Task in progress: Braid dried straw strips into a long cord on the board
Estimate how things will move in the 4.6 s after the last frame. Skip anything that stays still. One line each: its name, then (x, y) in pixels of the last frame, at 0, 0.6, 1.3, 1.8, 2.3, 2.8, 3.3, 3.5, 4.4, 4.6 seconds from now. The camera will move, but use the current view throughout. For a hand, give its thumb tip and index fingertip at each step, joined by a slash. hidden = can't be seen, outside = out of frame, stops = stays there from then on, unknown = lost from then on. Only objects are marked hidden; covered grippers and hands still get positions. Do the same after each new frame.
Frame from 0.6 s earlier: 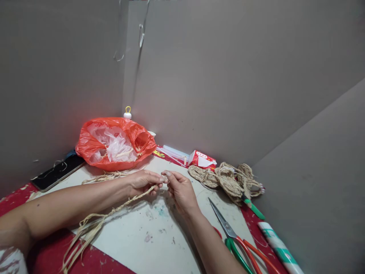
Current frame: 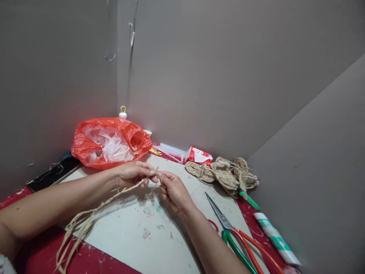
braided straw cord: (108, 201) (96, 182) (103, 192) (104, 190) (126, 209) (122, 204) (131, 211) (128, 209) (122, 205) (122, 204)
short straw scrap: hidden (140, 183) (156, 191) (185, 188) stops
left hand: (157, 174)/(157, 176) (144, 159)/(142, 161) (162, 170)/(161, 171) (155, 152)/(154, 154) (179, 171)/(176, 171) (177, 170)/(173, 172) (181, 176)/(178, 178) (181, 177)/(177, 180) (180, 180)/(177, 183) (179, 174)/(174, 177)
right hand: (157, 172)/(156, 177) (173, 169)/(172, 175) (163, 169)/(161, 178) (191, 168)/(188, 175) (179, 174)/(182, 186) (184, 173)/(188, 181) (183, 172)/(190, 182) (182, 175)/(187, 183) (180, 174)/(181, 183) (178, 172)/(180, 182)

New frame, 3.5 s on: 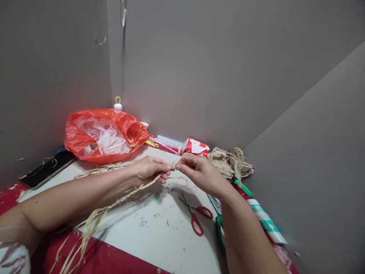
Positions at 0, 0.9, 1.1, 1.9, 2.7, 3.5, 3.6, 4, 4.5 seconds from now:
braided straw cord: (123, 200) (116, 196) (115, 196) (100, 197) (117, 198) (120, 205) stops
left hand: (175, 168)/(171, 170) (174, 170)/(171, 173) (172, 164)/(168, 168) (164, 178)/(164, 182) (162, 163)/(159, 167) (160, 172)/(163, 172) (160, 168)/(161, 171) (160, 161)/(155, 168) (160, 155)/(158, 162)
right hand: (177, 165)/(181, 173) (175, 164)/(175, 173) (173, 163)/(174, 172) (167, 169)/(172, 179) (167, 155)/(170, 172) (164, 166)/(173, 175) (164, 166)/(174, 174) (158, 169)/(170, 176) (158, 170)/(165, 175)

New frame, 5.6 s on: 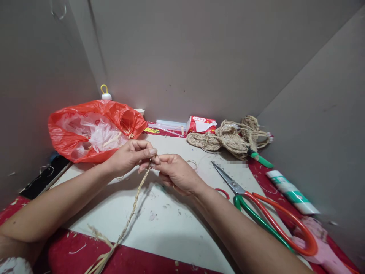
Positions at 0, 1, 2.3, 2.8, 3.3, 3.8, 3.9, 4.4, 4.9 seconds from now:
braided straw cord: (131, 216) (127, 222) (139, 203) (138, 216) (142, 218) (128, 221) (128, 221) (126, 225) (128, 225)
left hand: (156, 152)/(153, 160) (154, 162)/(155, 165) (151, 160)/(146, 159) (153, 170)/(149, 166) (156, 169)/(152, 167) (151, 160)/(151, 167) (151, 161)/(151, 168) (153, 164)/(151, 171) (151, 165)/(152, 170)
right hand: (148, 162)/(150, 170) (143, 186)/(148, 193) (158, 159)/(161, 166) (160, 156)/(157, 157) (156, 159)/(159, 164) (157, 159)/(158, 158) (156, 160)/(156, 160) (158, 163)/(157, 163) (159, 158)/(157, 155)

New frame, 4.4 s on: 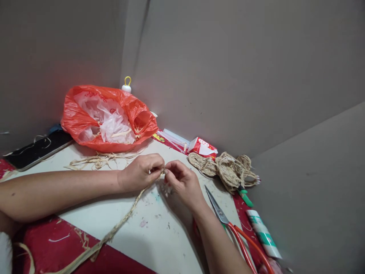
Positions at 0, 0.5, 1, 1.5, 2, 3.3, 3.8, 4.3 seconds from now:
braided straw cord: (121, 224) (122, 224) (122, 223) (118, 215) (118, 219) (136, 212) (144, 202) (134, 204)
left hand: (162, 170)/(159, 177) (159, 171)/(159, 176) (160, 170)/(159, 176) (160, 163)/(156, 165) (164, 164)/(159, 170) (164, 150)/(161, 158) (163, 152)/(161, 149) (167, 176)/(167, 169)
right hand: (165, 170)/(164, 171) (169, 167)/(166, 163) (171, 166)/(171, 175) (173, 168)/(178, 179) (174, 163)/(175, 173) (172, 164)/(172, 166) (174, 159)/(171, 164) (169, 160)/(167, 163)

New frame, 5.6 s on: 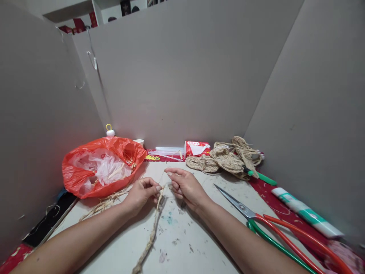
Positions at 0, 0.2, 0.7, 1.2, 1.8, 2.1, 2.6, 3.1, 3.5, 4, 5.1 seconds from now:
braided straw cord: (153, 232) (152, 231) (147, 229) (144, 238) (140, 238) (146, 240) (152, 243) (153, 245) (151, 244) (145, 233) (153, 233)
left hand: (163, 187)/(158, 190) (158, 182)/(152, 184) (151, 175)/(148, 178) (152, 172)/(149, 176) (152, 175)/(149, 179) (156, 180)/(154, 184) (163, 190)/(161, 197) (158, 181)/(164, 196) (162, 189)/(160, 198) (155, 178)/(155, 181) (155, 178)/(154, 182)
right hand: (167, 173)/(165, 172) (168, 175)/(165, 173) (164, 180)/(163, 180) (156, 187)/(170, 196) (161, 184)/(176, 193) (161, 182)/(172, 191) (161, 183)/(165, 194) (162, 181)/(165, 191) (161, 178)/(159, 184) (157, 186)/(161, 193) (157, 181)/(159, 187)

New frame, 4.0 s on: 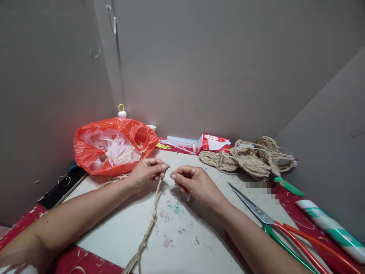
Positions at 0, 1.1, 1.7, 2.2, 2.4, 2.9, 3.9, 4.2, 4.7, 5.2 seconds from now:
braided straw cord: (153, 218) (162, 219) (162, 221) (157, 224) (156, 225) (155, 226) (143, 230) (139, 227) (137, 226) (151, 225)
left hand: (169, 166)/(167, 169) (169, 166)/(167, 169) (168, 168)/(165, 170) (169, 170)/(163, 171) (168, 171)/(163, 171) (171, 177)/(167, 174) (163, 175)/(170, 178) (166, 177)/(173, 176) (169, 176)/(174, 178) (170, 175)/(173, 178)
right hand: (170, 174)/(174, 182) (173, 170)/(172, 175) (170, 171)/(169, 176) (173, 177)/(167, 176) (173, 179)/(166, 177) (179, 169)/(173, 164) (172, 171)/(168, 169) (171, 177)/(167, 174) (172, 177)/(175, 178) (178, 168)/(177, 166)

